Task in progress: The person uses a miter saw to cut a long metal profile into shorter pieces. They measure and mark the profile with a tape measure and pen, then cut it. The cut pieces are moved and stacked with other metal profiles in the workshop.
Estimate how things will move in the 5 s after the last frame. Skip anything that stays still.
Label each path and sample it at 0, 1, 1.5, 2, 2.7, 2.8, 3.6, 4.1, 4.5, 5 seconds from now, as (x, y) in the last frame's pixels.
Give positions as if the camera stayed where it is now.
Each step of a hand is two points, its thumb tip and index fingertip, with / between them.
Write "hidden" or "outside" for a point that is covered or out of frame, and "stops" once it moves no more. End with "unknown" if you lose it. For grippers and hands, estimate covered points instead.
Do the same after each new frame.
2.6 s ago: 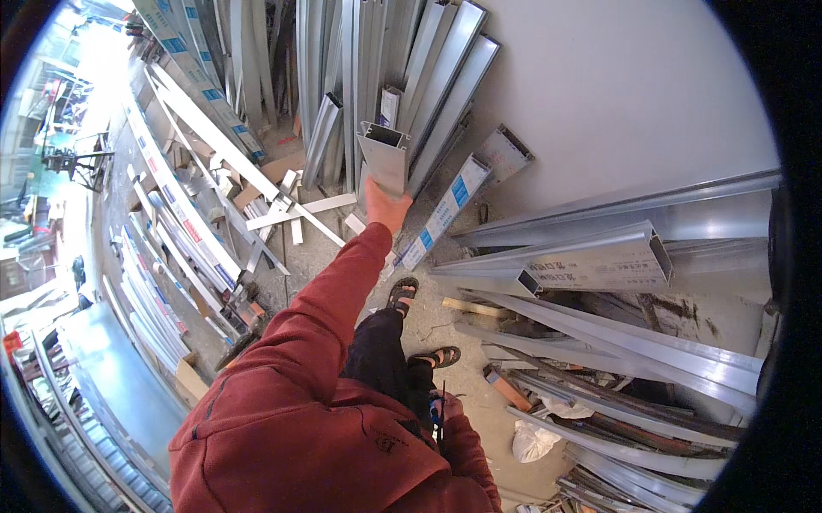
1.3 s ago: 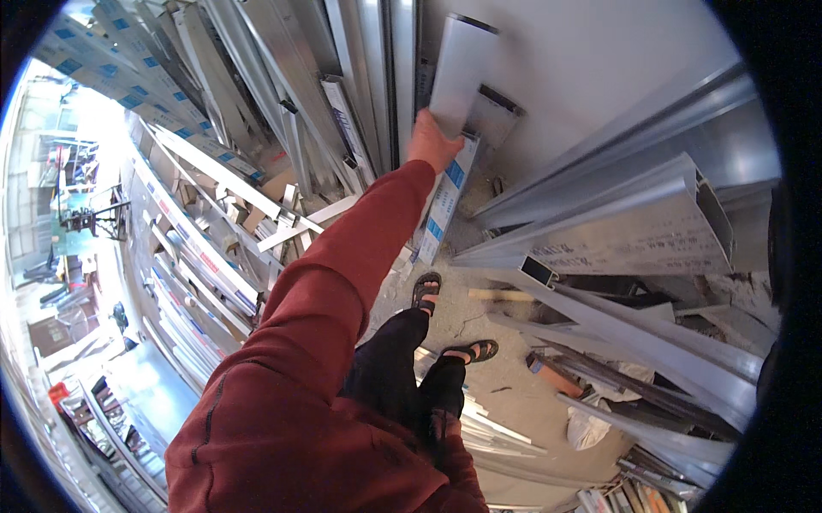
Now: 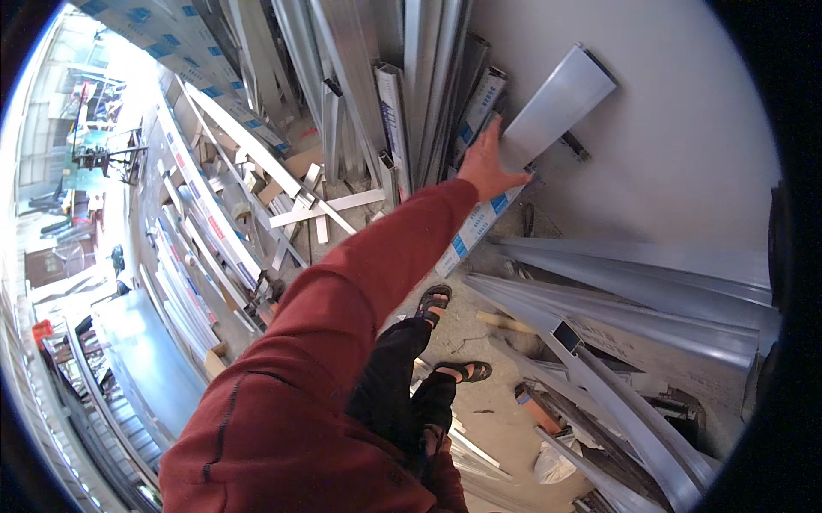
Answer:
long silver aluminum profile: (539, 126) (325, 112) (330, 117) stops
wide profile with blue-and-white film: (480, 222) (480, 222) (503, 183) (532, 160) (515, 183) stops
short silver aluminum profile: hidden (477, 140) (477, 140) (477, 140) (484, 132) (477, 135) (474, 167) (444, 343) outside outside
blue tape measure: hidden hidden hidden hidden hidden hidden hidden (474, 415) outside outside
left hand: (516, 173)/(493, 121) (348, 130)/(319, 116) (501, 200)/(477, 167) (544, 183)/(519, 141) (491, 134)/(473, 123) (485, 139)/(468, 128) (479, 175)/(470, 157) (463, 351)/(459, 313) outside/(483, 470) (121, 460)/(155, 471)
right hand: (425, 430)/(423, 426) (437, 431)/(429, 429) (422, 437)/(423, 435) (417, 430)/(417, 426) (415, 434)/(416, 430) (416, 434)/(416, 430) (420, 433)/(418, 428) (479, 403)/(486, 382) outside/(506, 490) outside

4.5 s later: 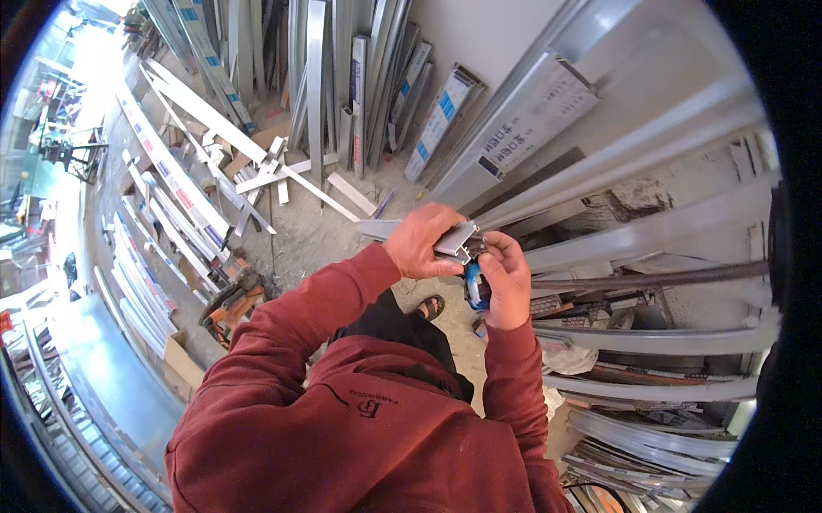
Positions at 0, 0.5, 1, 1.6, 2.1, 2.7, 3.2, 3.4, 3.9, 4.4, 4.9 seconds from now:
short silver aluminum profile: (430, 237) (357, 251) (360, 267) (351, 281) (340, 259) (377, 90) (426, 75) (430, 51) (430, 51) (430, 51) hidden
narrow profile with blue-and-white film: (410, 80) (410, 80) (410, 80) (410, 80) (410, 80) (410, 80) (410, 80) (410, 80) (418, 90) (438, 67) (438, 67)
wide gray hollow profile: hidden hidden hidden hidden hidden hidden (406, 44) (406, 44) (406, 44) (406, 44) (420, 61)
blue tape measure: (477, 285) (561, 354) (569, 363) (560, 361) (546, 337) (445, 320) (411, 314) (409, 309) (409, 299) (406, 292) (402, 293)
left hand: (462, 274)/(460, 223) (156, 178)/(224, 141) (132, 212)/(166, 198) (130, 234)/(162, 217) (129, 231)/(170, 204) (388, 111)/(374, 98) (438, 97)/(424, 85) (437, 79)/(426, 63) (428, 80)/(424, 67) (435, 61)/(413, 45) (430, 65)/(409, 55)
right hand: (486, 254)/(485, 232) (559, 336)/(557, 331) (567, 353)/(567, 347) (558, 351)/(558, 345) (537, 333)/(536, 329) (439, 302)/(436, 305) (408, 297)/(406, 302) (407, 293)/(404, 297) (408, 282)/(403, 287) (405, 276)/(401, 281) (402, 278)/(397, 283)

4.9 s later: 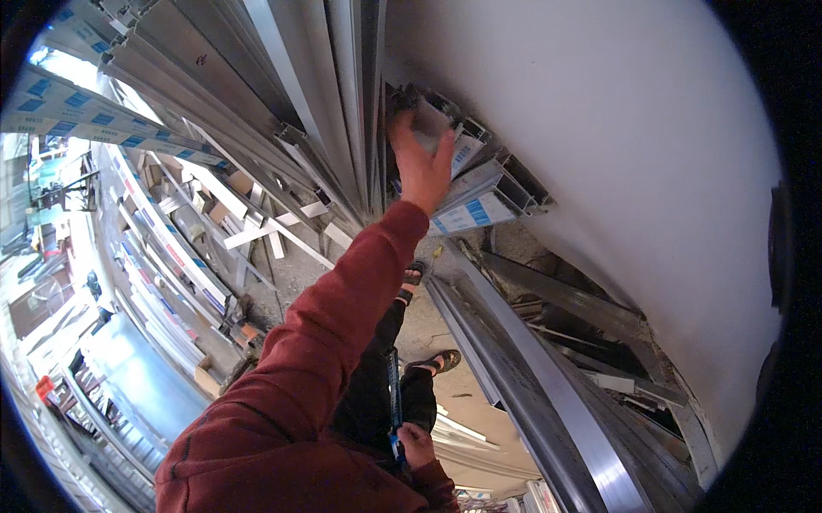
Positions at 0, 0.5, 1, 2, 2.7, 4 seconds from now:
wide gray hollow profile: (430, 126) (474, 158) (452, 144) stops
short hollow aluminum profile: hidden (399, 111) (399, 111) (414, 129) outside (353, 499)
blue tape measure: (398, 445) (400, 445) (402, 444) (400, 443) (439, 464) outside
left hand: (449, 135)/(409, 109) (477, 179)/(456, 139) (419, 122)/(377, 104) (431, 134)/(406, 117) outside/(348, 477) (129, 481)/(150, 499)
right hand: (399, 430)/(395, 429) (400, 429)/(396, 426) (401, 428)/(399, 425) (402, 427)/(396, 427) (450, 453)/(440, 451) outside

